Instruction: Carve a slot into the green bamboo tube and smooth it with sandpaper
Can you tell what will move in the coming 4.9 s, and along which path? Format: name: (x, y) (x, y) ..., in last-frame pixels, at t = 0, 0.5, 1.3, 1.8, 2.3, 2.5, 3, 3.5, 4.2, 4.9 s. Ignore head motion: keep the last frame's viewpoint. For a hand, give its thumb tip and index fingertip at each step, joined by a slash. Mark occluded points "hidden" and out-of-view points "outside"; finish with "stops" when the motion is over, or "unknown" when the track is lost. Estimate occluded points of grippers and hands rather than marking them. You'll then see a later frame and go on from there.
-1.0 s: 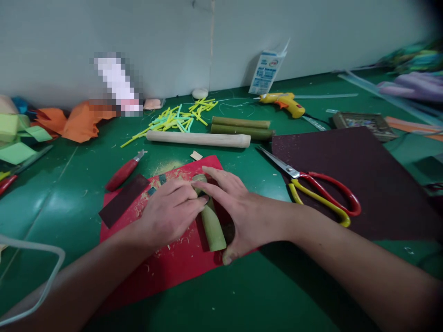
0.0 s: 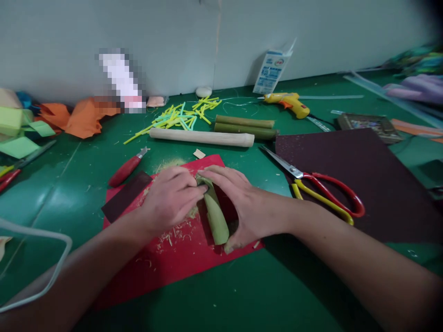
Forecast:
green bamboo tube with slot: (213, 210) (211, 213) (209, 216) (211, 218) (211, 219) (210, 218) (210, 218) (211, 218) stops
small folded sandpaper piece: (204, 185) (209, 200) (206, 201) (206, 199) (205, 198) (208, 205) (210, 212) (209, 207) (200, 186) (205, 195)
left hand: (209, 209)/(211, 206) (205, 203)/(210, 201) (202, 203)/(206, 200) (200, 200)/(203, 200) (200, 203)/(204, 201) (201, 204)/(205, 204) (202, 210)/(209, 209) (202, 206)/(207, 204) (201, 199)/(203, 198) (200, 199)/(203, 198)
right hand: (226, 252)/(202, 174) (225, 260)/(200, 178) (223, 265)/(201, 172) (224, 266)/(199, 176) (224, 261)/(197, 178) (225, 264)/(197, 179) (225, 259)/(198, 180) (225, 257)/(199, 179) (228, 261)/(200, 179) (230, 266)/(200, 180)

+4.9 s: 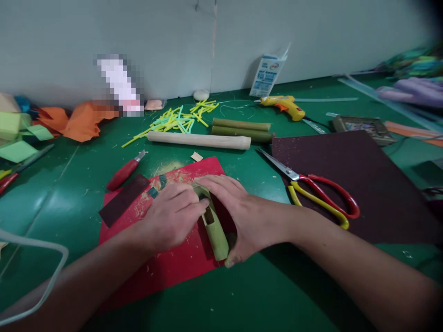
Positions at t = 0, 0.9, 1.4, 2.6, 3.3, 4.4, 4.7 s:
small folded sandpaper piece: (204, 197) (199, 193) (194, 186) (202, 196) (193, 183) (204, 206) (197, 194)

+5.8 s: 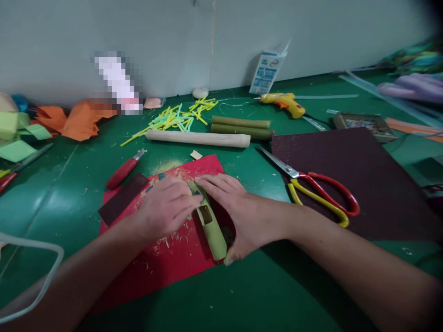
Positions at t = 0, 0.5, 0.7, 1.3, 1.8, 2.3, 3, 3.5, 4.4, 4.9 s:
small folded sandpaper piece: (197, 194) (200, 196) (201, 196) (203, 204) (205, 202) (199, 195) (196, 190) (194, 187) (206, 198) (202, 206)
left hand: (198, 203)/(201, 201) (200, 206)/(205, 203) (200, 205)/(203, 203) (199, 204)/(202, 203) (201, 204)/(202, 204) (199, 202)/(200, 203) (200, 204)/(199, 205) (199, 202)/(200, 202) (207, 210)/(208, 209) (201, 211)/(206, 209)
right hand: (227, 264)/(199, 181) (229, 266)/(197, 182) (229, 272)/(197, 176) (231, 268)/(199, 176) (230, 267)/(198, 179) (230, 267)/(197, 181) (231, 269)/(197, 181) (230, 266)/(197, 180) (236, 260)/(203, 180) (229, 260)/(200, 182)

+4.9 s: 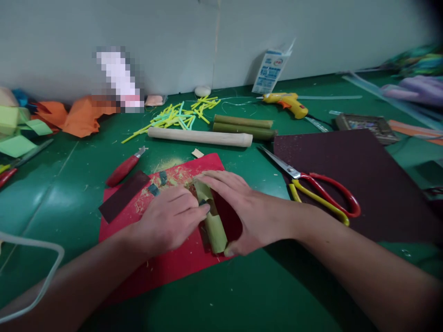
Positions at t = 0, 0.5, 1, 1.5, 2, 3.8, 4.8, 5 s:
green bamboo tube with slot: (211, 215) (210, 211) (209, 213) (210, 209) (212, 204) stops
small folded sandpaper piece: (204, 205) (217, 222) (206, 207) (212, 206) (207, 203) hidden (215, 217) (212, 205)
left hand: (203, 210)/(208, 207) (213, 227)/(214, 228) (206, 217)/(210, 217) (213, 218)/(216, 214) (208, 212)/(210, 210) unknown
right hand: (230, 258)/(202, 180) (227, 248)/(198, 179) (222, 259)/(196, 180) (223, 251)/(199, 177) (218, 247)/(202, 168) (225, 247)/(196, 178) stops

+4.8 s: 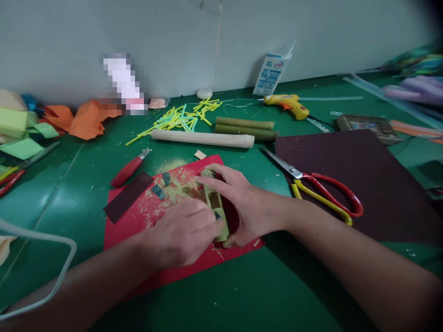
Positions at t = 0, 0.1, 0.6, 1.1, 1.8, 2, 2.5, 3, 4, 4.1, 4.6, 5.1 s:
small folded sandpaper piece: (217, 216) (215, 205) (216, 205) (224, 226) (215, 204) (213, 203) (215, 204) (216, 211) (221, 224) (215, 207) (213, 202) (218, 217)
left hand: (214, 223)/(218, 223) (215, 225)/(220, 223) (215, 225)/(223, 221) (217, 230)/(225, 227) (215, 222)/(222, 219) (215, 222)/(222, 219) (215, 222)/(223, 220) (214, 224)/(222, 222) (216, 228)/(225, 225) (215, 226)/(224, 224) (215, 221)/(221, 220) (218, 234)/(225, 233)
right hand: (228, 247)/(198, 179) (228, 246)/(200, 178) (229, 246)/(201, 178) (231, 241)/(202, 177) (230, 241)/(202, 177) (231, 241)/(202, 177) (231, 242)/(201, 178) (230, 244)/(201, 178) (231, 241)/(203, 178) stops

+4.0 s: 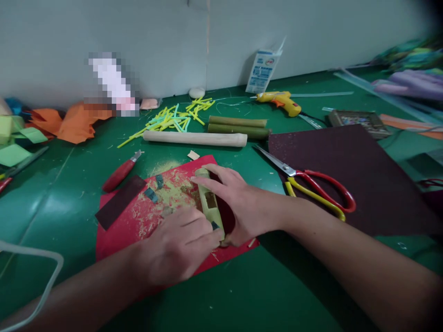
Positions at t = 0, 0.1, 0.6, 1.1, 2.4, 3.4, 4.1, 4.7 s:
small folded sandpaper piece: (215, 226) (208, 208) (206, 203) (211, 218) (213, 214) hidden (210, 214) (209, 225)
right hand: (225, 242)/(195, 179) (225, 242)/(196, 178) (225, 242)/(196, 179) (226, 239)/(197, 179) (223, 248)/(196, 173) (221, 247)/(196, 175) (223, 244)/(200, 171) (222, 246)/(199, 173)

